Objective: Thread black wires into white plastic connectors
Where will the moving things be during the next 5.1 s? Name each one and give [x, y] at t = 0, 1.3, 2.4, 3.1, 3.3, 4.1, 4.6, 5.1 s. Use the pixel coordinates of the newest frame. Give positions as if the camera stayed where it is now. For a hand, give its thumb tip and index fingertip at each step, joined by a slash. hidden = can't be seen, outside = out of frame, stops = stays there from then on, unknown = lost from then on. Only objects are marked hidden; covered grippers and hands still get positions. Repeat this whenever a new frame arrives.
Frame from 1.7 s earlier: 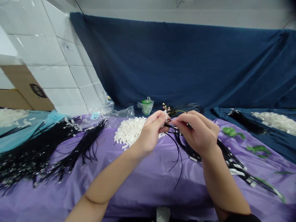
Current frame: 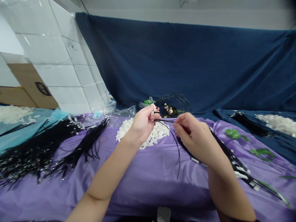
looped black wire bundle with white connector: [166, 112] [179, 115] [179, 115] [181, 115] [178, 113] [155, 97] [151, 95] [166, 110]
left hand: [153, 105]/[156, 109] [169, 108]/[165, 117] [171, 109]/[168, 120] [173, 110]/[169, 121] [168, 105]/[166, 115] [145, 95]/[147, 103] [144, 97]/[145, 102] [151, 102]/[154, 107]
right hand: [174, 126]/[175, 126] [186, 120]/[187, 125] [184, 120]/[185, 126] [176, 120]/[176, 127] [175, 121]/[176, 118] [160, 144]/[163, 151] [183, 134]/[177, 132] [194, 181]/[186, 172]

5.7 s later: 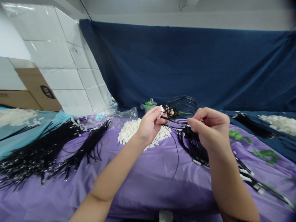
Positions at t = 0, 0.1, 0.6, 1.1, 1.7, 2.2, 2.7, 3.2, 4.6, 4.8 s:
looped black wire bundle with white connector: [176, 113] [176, 114] [176, 113] [176, 116] [176, 115] [178, 116] [181, 115] [162, 108] [175, 111] [175, 111]
left hand: [163, 109]/[162, 114] [161, 108]/[161, 113] [162, 106]/[161, 113] [169, 109]/[166, 119] [170, 109]/[168, 119] [172, 114]/[172, 121] [172, 113]/[169, 121] [148, 103]/[150, 107] [163, 107]/[162, 117] [164, 107]/[162, 118]
right hand: [187, 119]/[194, 125] [189, 120]/[199, 127] [189, 121]/[200, 128] [178, 123]/[175, 124] [177, 124]/[175, 125] [179, 122]/[177, 129] [176, 121]/[175, 127] [181, 130]/[170, 128] [181, 120]/[182, 122] [181, 120]/[181, 123]

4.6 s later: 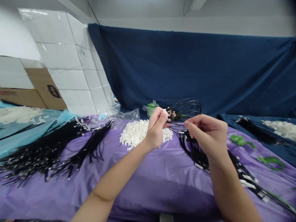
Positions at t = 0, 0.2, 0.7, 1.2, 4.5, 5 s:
left hand: [169, 110]/[167, 119] [169, 110]/[167, 120] [172, 114]/[170, 121] [172, 115]/[170, 123] [113, 120]/[110, 122] [70, 84]/[73, 82]
right hand: [186, 122]/[186, 125] [186, 122]/[186, 126] [187, 123]/[185, 127] [178, 123]/[175, 127] unknown

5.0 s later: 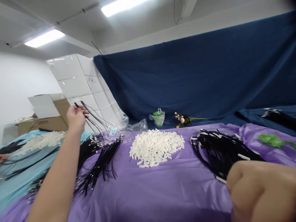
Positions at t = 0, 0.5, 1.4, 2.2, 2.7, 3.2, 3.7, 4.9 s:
bunch of loose black wires: [92, 118] [94, 113] [150, 138] [158, 152] [164, 162] [162, 163] [162, 162] [161, 156]
small white plastic connector: hidden hidden hidden [171, 123] [163, 131] [163, 131] [160, 125] [159, 121]
left hand: [80, 110]/[82, 108] [96, 96]/[98, 99] [147, 118]/[147, 120] [141, 129]/[144, 129] [161, 129]/[159, 136] [162, 125]/[162, 137] [161, 126]/[159, 136] [157, 121]/[161, 130]

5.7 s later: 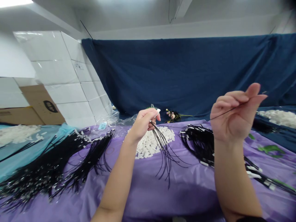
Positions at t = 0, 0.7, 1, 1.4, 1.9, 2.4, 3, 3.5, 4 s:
bunch of loose black wires: [162, 142] [168, 152] [168, 152] [167, 153] [166, 155] [166, 152] [166, 152] [167, 146] [167, 143]
small white plastic connector: [158, 111] [168, 117] [169, 117] [168, 119] [168, 121] [167, 119] [166, 118] [160, 112] [155, 109]
left hand: [159, 111]/[159, 121] [168, 117]/[168, 130] [169, 117]/[168, 130] [171, 119]/[164, 132] [171, 121]/[163, 133] [168, 119]/[163, 131] [169, 120]/[162, 131] [161, 112]/[161, 122] [157, 108]/[158, 118]
right hand: [262, 94]/[254, 89] [173, 119]/[174, 121] [173, 119]/[175, 122] [175, 124]/[171, 124] [175, 128]/[169, 127] [169, 127]/[175, 120] [174, 122]/[175, 126] [171, 129]/[171, 129] [166, 128]/[165, 133]

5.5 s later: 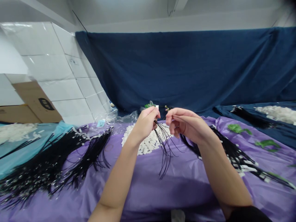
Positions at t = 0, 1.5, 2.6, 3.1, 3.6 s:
bunch of loose black wires: [164, 139] [165, 145] [168, 147] [167, 143] [167, 145]
small white plastic connector: [157, 107] [163, 111] [163, 109] [151, 102] [156, 105]
left hand: [159, 107]/[158, 117] [166, 112]/[165, 123] [166, 110]/[164, 121] [154, 102]/[157, 110] [158, 102]/[160, 112]
right hand: [171, 116]/[167, 117] [178, 115]/[179, 118] [175, 116]/[177, 110] [165, 128]/[162, 127] [170, 128]/[162, 129]

